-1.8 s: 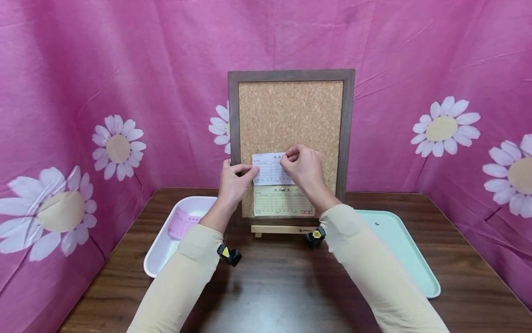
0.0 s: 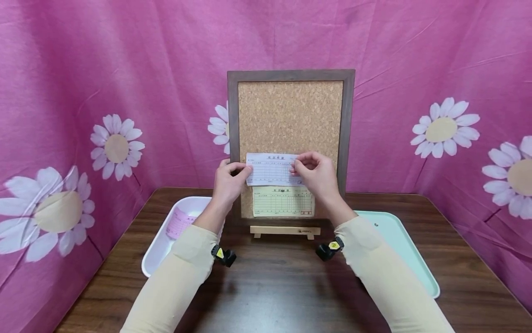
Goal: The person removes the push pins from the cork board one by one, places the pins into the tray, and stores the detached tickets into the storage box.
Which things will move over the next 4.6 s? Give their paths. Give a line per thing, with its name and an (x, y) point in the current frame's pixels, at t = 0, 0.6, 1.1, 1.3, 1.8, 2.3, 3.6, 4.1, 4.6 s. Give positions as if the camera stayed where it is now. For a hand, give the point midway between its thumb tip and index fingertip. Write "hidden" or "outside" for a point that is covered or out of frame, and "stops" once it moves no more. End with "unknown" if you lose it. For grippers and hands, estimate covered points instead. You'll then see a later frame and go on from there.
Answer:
white paper ticket: (278, 169) (272, 167) (266, 167) (262, 167) (257, 166) (251, 168) (230, 172) (220, 173) (206, 181)
small metal push pin: (296, 159) (310, 166) (321, 170) (326, 173) (338, 176) (349, 180) (370, 199) (374, 208) (376, 215)
left hand: (255, 167) (249, 165) (242, 165) (239, 165) (233, 164) (227, 164) (205, 165) (193, 169) (179, 178)
right hand: (301, 162) (318, 166) (328, 171) (333, 173) (347, 176) (357, 181) (380, 203) (384, 211) (386, 219)

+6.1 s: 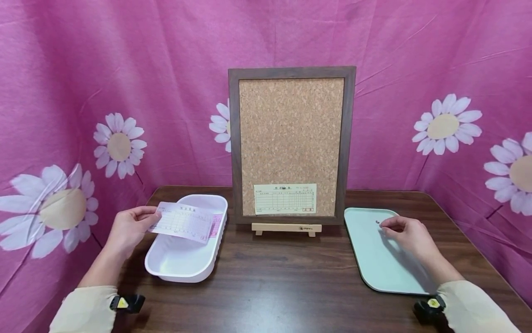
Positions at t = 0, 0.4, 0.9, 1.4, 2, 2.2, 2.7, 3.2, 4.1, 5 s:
white paper ticket: (183, 222) (186, 227) (189, 233) (188, 240) stops
left hand: (161, 214) (165, 220) (167, 220) (165, 213) (175, 206) (178, 205) (186, 204) (194, 204) (204, 204) (223, 203)
right hand: (390, 231) (389, 234) (390, 233) (391, 228) (389, 220) (388, 218) (383, 214) (377, 211) (363, 208) (346, 202)

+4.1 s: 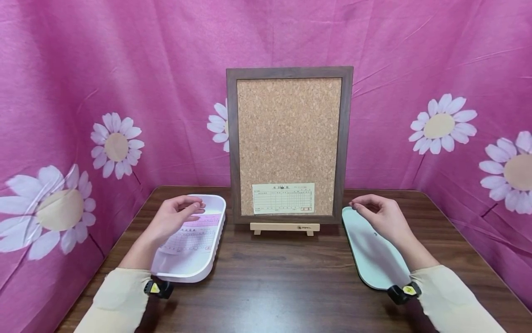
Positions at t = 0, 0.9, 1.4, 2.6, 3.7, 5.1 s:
left hand: (202, 204) (221, 203) (227, 201) (248, 209) (253, 215) (257, 214)
right hand: (361, 207) (343, 201) (334, 201) (321, 199) (310, 200) (306, 201)

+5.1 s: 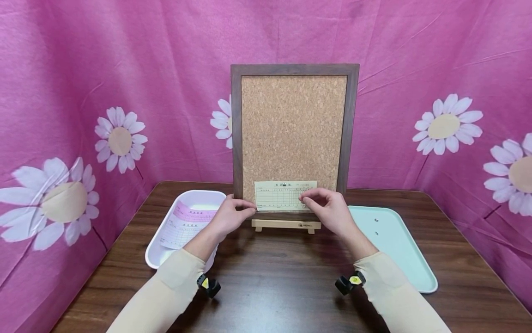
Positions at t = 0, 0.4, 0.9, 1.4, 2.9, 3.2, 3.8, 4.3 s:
left hand: (259, 211) (259, 212) (261, 211) (262, 202) (263, 197) stops
right hand: (308, 199) (309, 200) (308, 200) (304, 198) (290, 187) stops

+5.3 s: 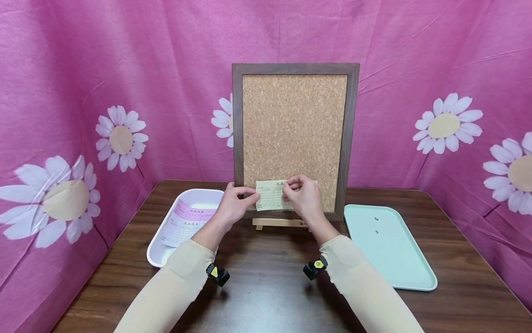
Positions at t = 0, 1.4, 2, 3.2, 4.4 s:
yellow paper ticket: (286, 195) (286, 196) (283, 195) (270, 190) (245, 190)
small metal push pin: (286, 184) (294, 186) (295, 187) (322, 190) (362, 208)
left hand: (263, 196) (263, 196) (260, 194) (245, 190) (220, 189)
right hand: (291, 186) (299, 187) (301, 188) (329, 193) (371, 211)

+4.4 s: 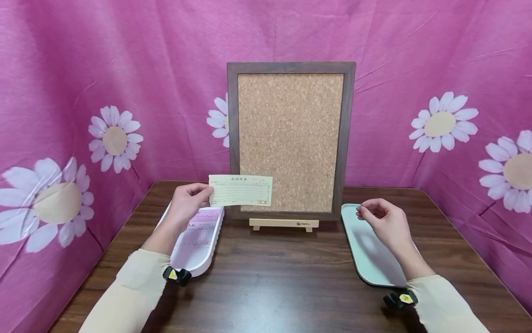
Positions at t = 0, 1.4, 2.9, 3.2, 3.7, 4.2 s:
yellow paper ticket: (241, 191) (199, 214) (181, 246) stops
small metal push pin: (359, 207) (375, 227) (379, 248) stops
left hand: (216, 190) (173, 210) (146, 232) (143, 226) (150, 213) (176, 203)
right hand: (368, 210) (384, 231) (387, 239) (387, 234) (388, 223) (385, 211)

